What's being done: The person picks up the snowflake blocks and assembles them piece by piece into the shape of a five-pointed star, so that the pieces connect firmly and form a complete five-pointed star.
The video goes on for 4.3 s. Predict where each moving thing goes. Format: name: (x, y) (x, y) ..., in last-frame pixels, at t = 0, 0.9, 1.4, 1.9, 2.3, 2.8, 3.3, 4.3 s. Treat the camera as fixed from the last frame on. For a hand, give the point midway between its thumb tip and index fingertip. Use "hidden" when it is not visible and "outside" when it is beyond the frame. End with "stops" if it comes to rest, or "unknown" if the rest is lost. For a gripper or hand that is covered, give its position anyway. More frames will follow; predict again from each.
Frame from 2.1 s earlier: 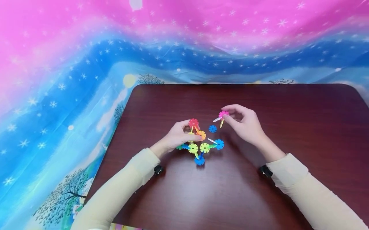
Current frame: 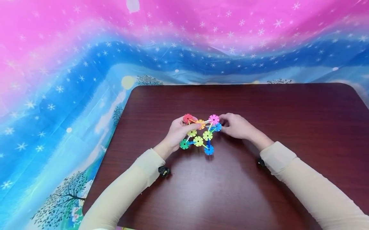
multicolored snowflake block star assembly: (199, 135) (200, 131) (208, 132) (210, 135) (208, 137) (210, 140) (210, 143) (211, 137)
pink snowflake piece with white and yellow connectors: (213, 121) (206, 113) (210, 113) (208, 116) (206, 120) (206, 122) (205, 123) (202, 120)
left hand: (201, 123) (197, 122) (205, 123) (208, 125) (210, 124) (212, 129) (213, 131) (213, 124)

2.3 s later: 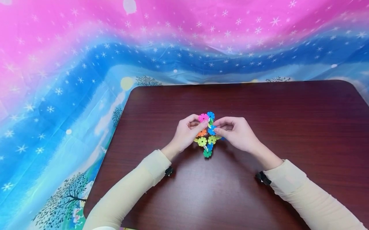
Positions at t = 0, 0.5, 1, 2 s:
right hand: (215, 129) (216, 128) (215, 127) (222, 125)

